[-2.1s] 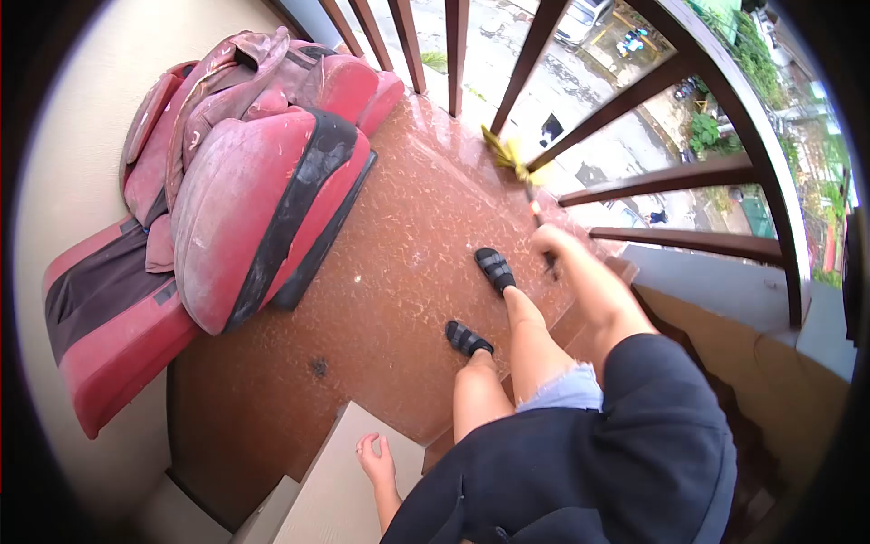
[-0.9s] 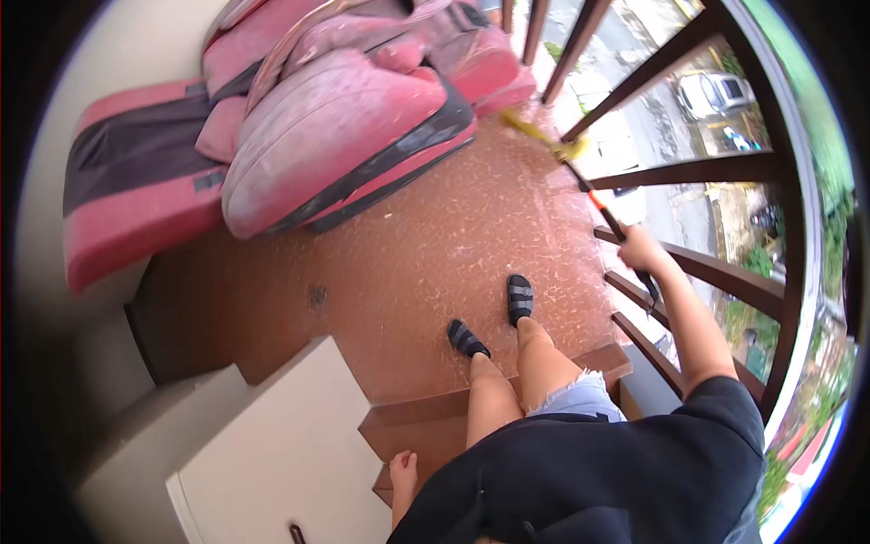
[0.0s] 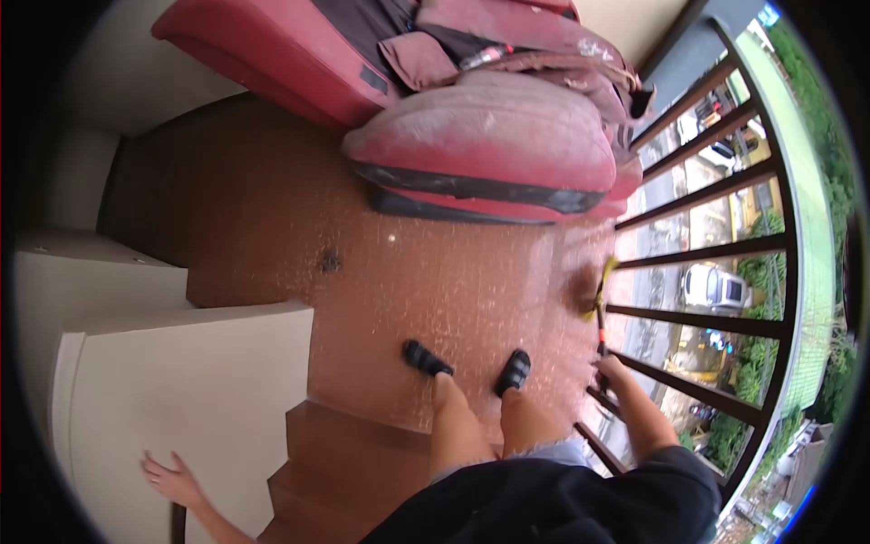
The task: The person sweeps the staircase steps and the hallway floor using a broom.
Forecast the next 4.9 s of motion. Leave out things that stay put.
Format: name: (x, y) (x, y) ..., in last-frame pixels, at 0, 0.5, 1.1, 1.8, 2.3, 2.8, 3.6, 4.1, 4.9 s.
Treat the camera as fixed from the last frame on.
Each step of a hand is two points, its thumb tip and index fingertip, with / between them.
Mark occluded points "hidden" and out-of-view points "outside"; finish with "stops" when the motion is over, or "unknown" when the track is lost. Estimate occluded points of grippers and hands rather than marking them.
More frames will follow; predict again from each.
broom with yellow bristles and black-orange handle: (601, 316) (306, 256) (369, 299) (381, 325) (220, 258) (300, 317) (292, 298) (389, 446) (292, 436)
left hand: (165, 455)/(141, 452) (133, 394)/(106, 396) (137, 391)/(110, 398) (138, 392)/(111, 396) (140, 405)/(118, 406) (482, 500)/(490, 507) (532, 475)/(537, 473) (497, 514)/(501, 512) (457, 509)/(460, 509)
right hand: (594, 367)/(595, 369) (348, 299)/(354, 302) (375, 298)/(379, 305) (408, 355)/(414, 362) (235, 250)/(237, 248) (351, 305)/(353, 301) (326, 291)/(331, 289) (399, 420)/(401, 414) (326, 436)/(326, 436)

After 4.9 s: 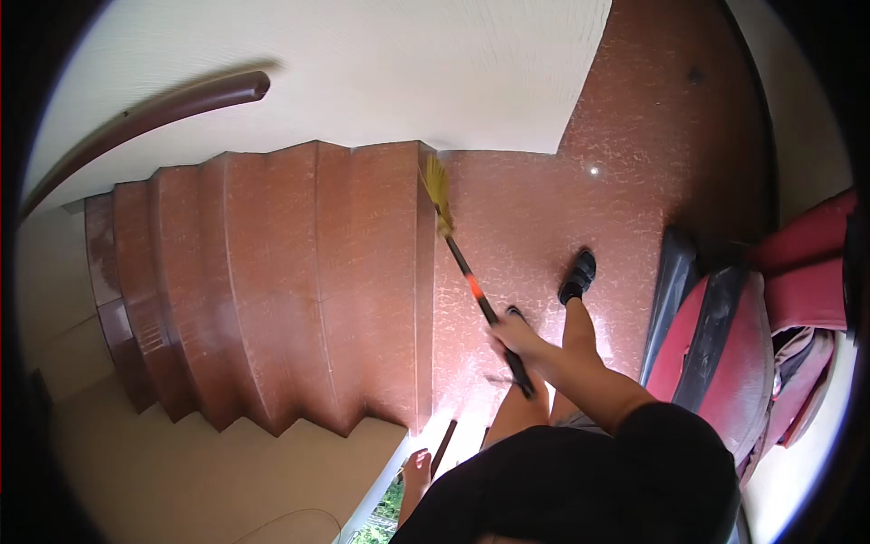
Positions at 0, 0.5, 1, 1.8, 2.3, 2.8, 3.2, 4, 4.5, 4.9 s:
broom with yellow bristles and black-orange handle: (459, 261) (475, 254) (473, 207) (614, 208) (595, 240) (689, 217) (679, 364) (769, 163) (757, 55) (774, 169)
left hand: (429, 455)/(425, 450) (428, 449)/(426, 444) (435, 433)/(429, 427) (444, 406)/(440, 400) (461, 307)/(454, 287) unknown
right hand: (489, 332)/(491, 333) (489, 266)/(493, 268) (503, 231)/(508, 237) (633, 280)/(635, 283) (628, 272)/(628, 277) (684, 330)/(690, 328) (680, 351)/(674, 361) (766, 187)/(767, 190) (765, 92)/(768, 95) (757, 157)/(759, 157)

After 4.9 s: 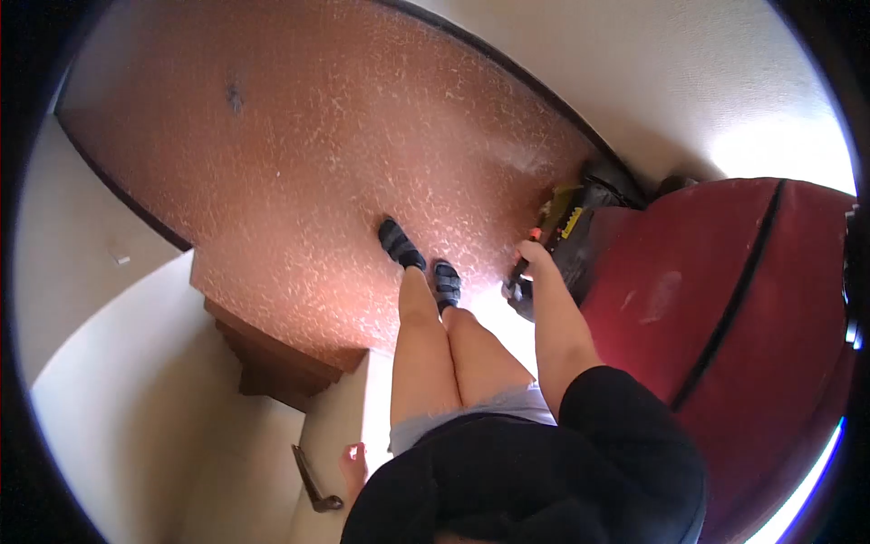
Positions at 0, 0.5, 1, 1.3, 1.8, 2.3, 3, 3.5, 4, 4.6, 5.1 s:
broom with yellow bristles and black-orange handle: (542, 226) (504, 154) (522, 84) (636, 125) (650, 129) outside outside outside (152, 48) outside (264, 21)
left hand: (359, 443)/(362, 445) (262, 331)/(267, 336) (293, 229)/(295, 235) (331, 180)/(333, 188) (312, 231)/(311, 241) (297, 259)/(297, 265) (248, 247)/(255, 253) (267, 239)/(271, 256) (309, 271)/(318, 276) unknown
right hand: (514, 251)/(516, 251) (542, 272)/(545, 275) (560, 163)/(568, 171) (661, 198)/(662, 199) (665, 183)/(670, 185) (387, 16)/(393, 13) outside outside (171, 31)/(175, 28) outside outside

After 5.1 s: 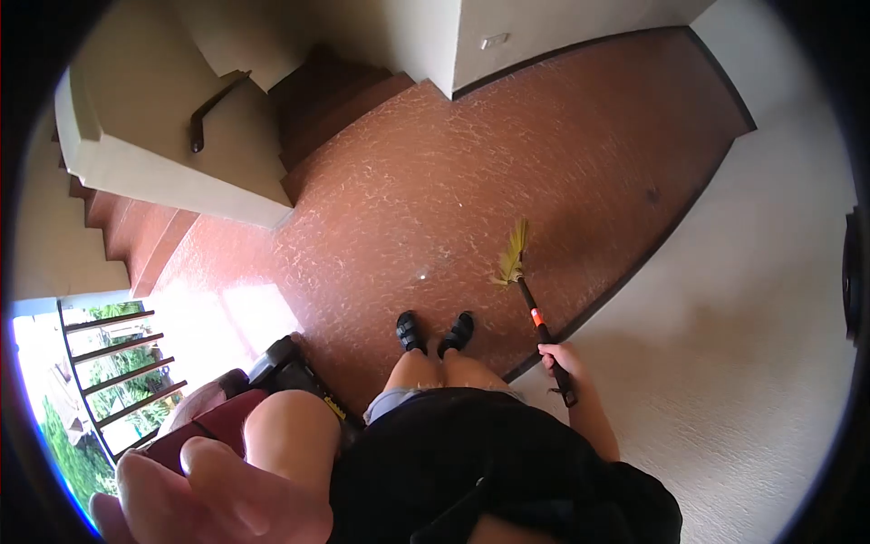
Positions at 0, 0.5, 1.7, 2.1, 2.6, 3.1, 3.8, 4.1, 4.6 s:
broom with yellow bristles and black-orange handle: (529, 298) (437, 271) (463, 154) (225, 242) (339, 172) (282, 160) (528, 140) (391, 102) (432, 65)
left hand: (156, 435)/(161, 455) (102, 375)/(93, 404) (190, 270)/(192, 262) (116, 265)/(118, 261) (145, 230)/(137, 225) (175, 172)/(173, 162) (287, 126)/(289, 116) (255, 157)/(256, 148) (268, 69)/(267, 64)
right hand: (541, 347)/(547, 355) (464, 353)/(472, 357) (407, 196)/(405, 199) (207, 270)/(204, 272) (352, 205)/(356, 207) (287, 197)/(291, 199) (510, 168)/(510, 173) (396, 139)/(397, 145) (402, 87)/(404, 90)

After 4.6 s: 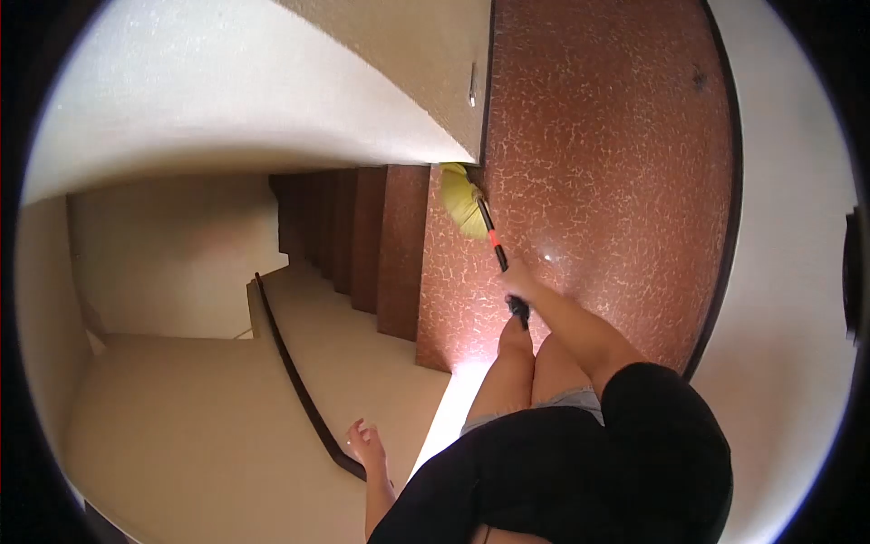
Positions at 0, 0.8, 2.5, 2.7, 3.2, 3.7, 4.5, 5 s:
broom with yellow bristles and black-orange handle: (485, 218) (593, 61) (706, 183) (703, 57) (720, 257) (752, 101) (762, 180) hidden
left hand: (374, 427)/(363, 421) outside (545, 33)/(508, 19) (568, 24)/(542, 24) outside (706, 15)/(696, 19) outside outside
right hand: (496, 285)/(502, 286) (596, 120)/(602, 114) (687, 171)/(689, 172) (689, 59)/(687, 61) (733, 329)/(730, 338) (736, 88)/(738, 89) (759, 177)/(759, 183) (736, 1)/(737, 2)

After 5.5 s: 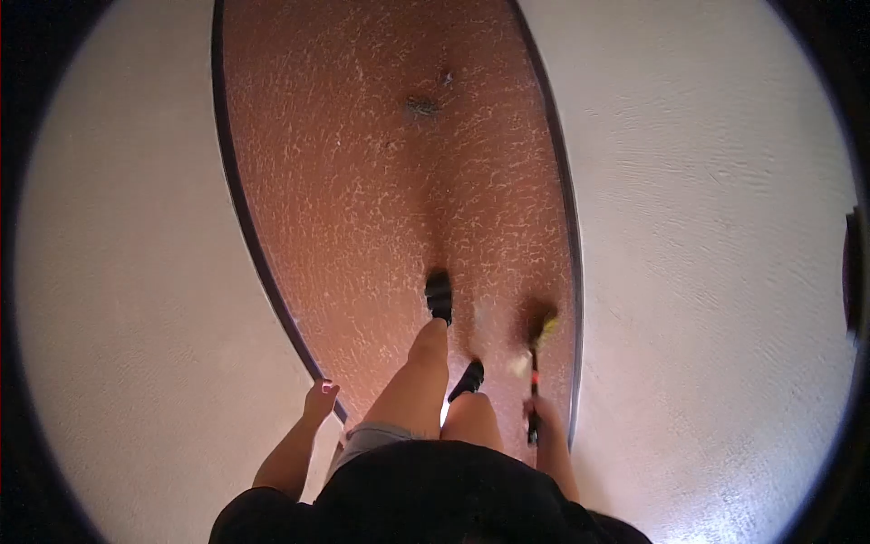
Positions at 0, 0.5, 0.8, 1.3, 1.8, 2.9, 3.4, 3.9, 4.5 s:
broom with yellow bristles and black-orange handle: (536, 360) (441, 102) (554, 192) outside (394, 275) (324, 461) (331, 268) (333, 447) (280, 217)
left hand: (338, 390)/(328, 387) (331, 405)/(326, 403) (377, 390)/(373, 387) (450, 389)/(447, 391) (496, 402)/(491, 403) (494, 468)/(498, 463) (508, 457)/(514, 451) (512, 457)/(518, 451) (449, 406)/(457, 402)
right hand: (529, 397)/(530, 404) (473, 198)/(478, 209) (582, 273)/(589, 280) outside (468, 278)/(482, 274) (364, 534)/(371, 541) (365, 256)/(372, 264) (370, 517)/(376, 517) (305, 192)/(311, 194)

